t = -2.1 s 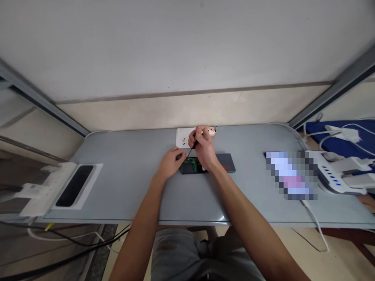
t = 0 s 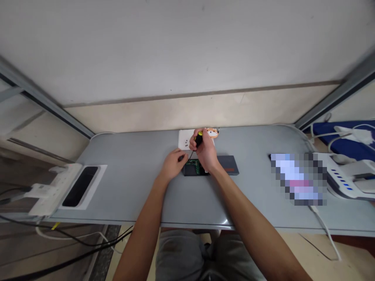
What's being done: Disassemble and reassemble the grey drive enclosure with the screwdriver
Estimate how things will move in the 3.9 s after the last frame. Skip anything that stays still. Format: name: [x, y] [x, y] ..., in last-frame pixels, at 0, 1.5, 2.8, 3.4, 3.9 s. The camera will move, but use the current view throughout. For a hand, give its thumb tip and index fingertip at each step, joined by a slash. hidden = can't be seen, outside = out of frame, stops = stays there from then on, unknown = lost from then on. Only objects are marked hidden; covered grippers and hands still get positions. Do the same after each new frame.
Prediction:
black and yellow screwdriver: [197, 144] [197, 144] [198, 144] [198, 144] [206, 140]
right hand: [204, 125]/[195, 137] [205, 125]/[196, 137] [205, 125]/[197, 137] [206, 126]/[198, 137] [216, 121]/[207, 133]

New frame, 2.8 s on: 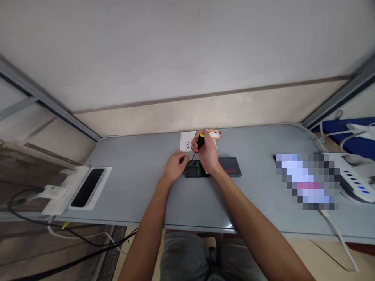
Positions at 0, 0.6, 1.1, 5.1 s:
black and yellow screwdriver: [199, 145] [198, 146] [207, 141] [237, 214]
green circuit board: [198, 168] [198, 168] [198, 168] [205, 201]
left hand: [188, 156]/[187, 164] [188, 156]/[188, 164] [190, 158]/[192, 160] [211, 197]/[212, 185]
right hand: [205, 127]/[197, 138] [205, 128]/[199, 139] [216, 122]/[208, 135] [210, 222]/[217, 222]

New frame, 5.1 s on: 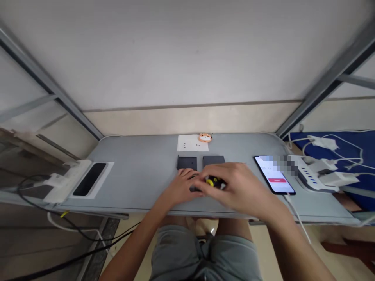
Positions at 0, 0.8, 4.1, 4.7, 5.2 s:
black and yellow screwdriver: [217, 183] [221, 160] [225, 164] [222, 164] [222, 164]
green circuit board: [196, 188] [196, 180] stops
left hand: [201, 189]/[203, 179] [180, 164]/[182, 159] unknown
right hand: [199, 188]/[204, 191] [212, 153]/[214, 160] [217, 157]/[218, 166] [218, 157]/[218, 166] [216, 156]/[215, 165]

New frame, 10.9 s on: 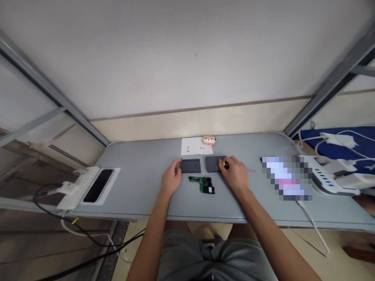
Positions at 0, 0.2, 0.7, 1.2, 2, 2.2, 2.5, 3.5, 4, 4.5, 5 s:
black and yellow screwdriver: [227, 165] [227, 166] [219, 185] [216, 189] [204, 168] [204, 169] [211, 164] [216, 151] [216, 151] [215, 151] [219, 150]
green circuit board: [203, 183] [203, 183] [202, 184] [201, 184] [192, 167] [192, 167] [194, 167] stops
left hand: [178, 168]/[181, 161] [178, 168]/[181, 161] [178, 167]/[181, 161] [179, 166]/[181, 159] [180, 169]/[180, 159] [180, 169]/[181, 160] [181, 168]/[181, 156] [198, 176]/[197, 161] stops
right hand: [220, 160]/[222, 166] [220, 161]/[222, 166] [208, 179]/[206, 177] [203, 191]/[202, 184] [193, 173]/[193, 169] [194, 174]/[193, 169] [203, 157]/[197, 158] [215, 145]/[212, 150] [214, 145]/[211, 149] [214, 145]/[211, 150] [218, 142]/[214, 150]

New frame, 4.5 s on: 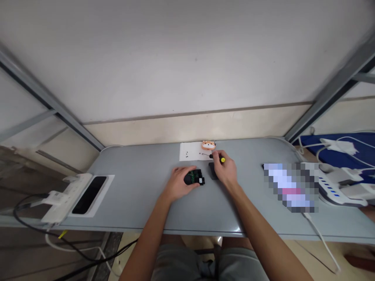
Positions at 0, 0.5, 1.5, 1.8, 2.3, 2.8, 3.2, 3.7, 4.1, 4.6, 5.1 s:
black and yellow screwdriver: [216, 158] [220, 157] [217, 163] [215, 165] [215, 166] [216, 164] [216, 165] [216, 165] [214, 167] [202, 164] [205, 159]
left hand: [197, 184]/[197, 168] [198, 184]/[197, 169] [189, 169]/[189, 165] [188, 168]/[189, 169] [189, 169]/[190, 170] [196, 174]/[195, 172] [200, 184]/[200, 171] [200, 183]/[200, 173] [200, 184]/[200, 175] [200, 185]/[198, 178] [200, 184]/[197, 180]
right hand: [215, 151]/[211, 156] [219, 148]/[215, 156] [218, 154]/[214, 163] [215, 155]/[212, 164] [214, 156]/[212, 166] [218, 154]/[218, 159] [215, 156]/[217, 162] [214, 157]/[215, 163] [211, 159]/[213, 164] [193, 158]/[198, 161] [197, 153]/[202, 158]

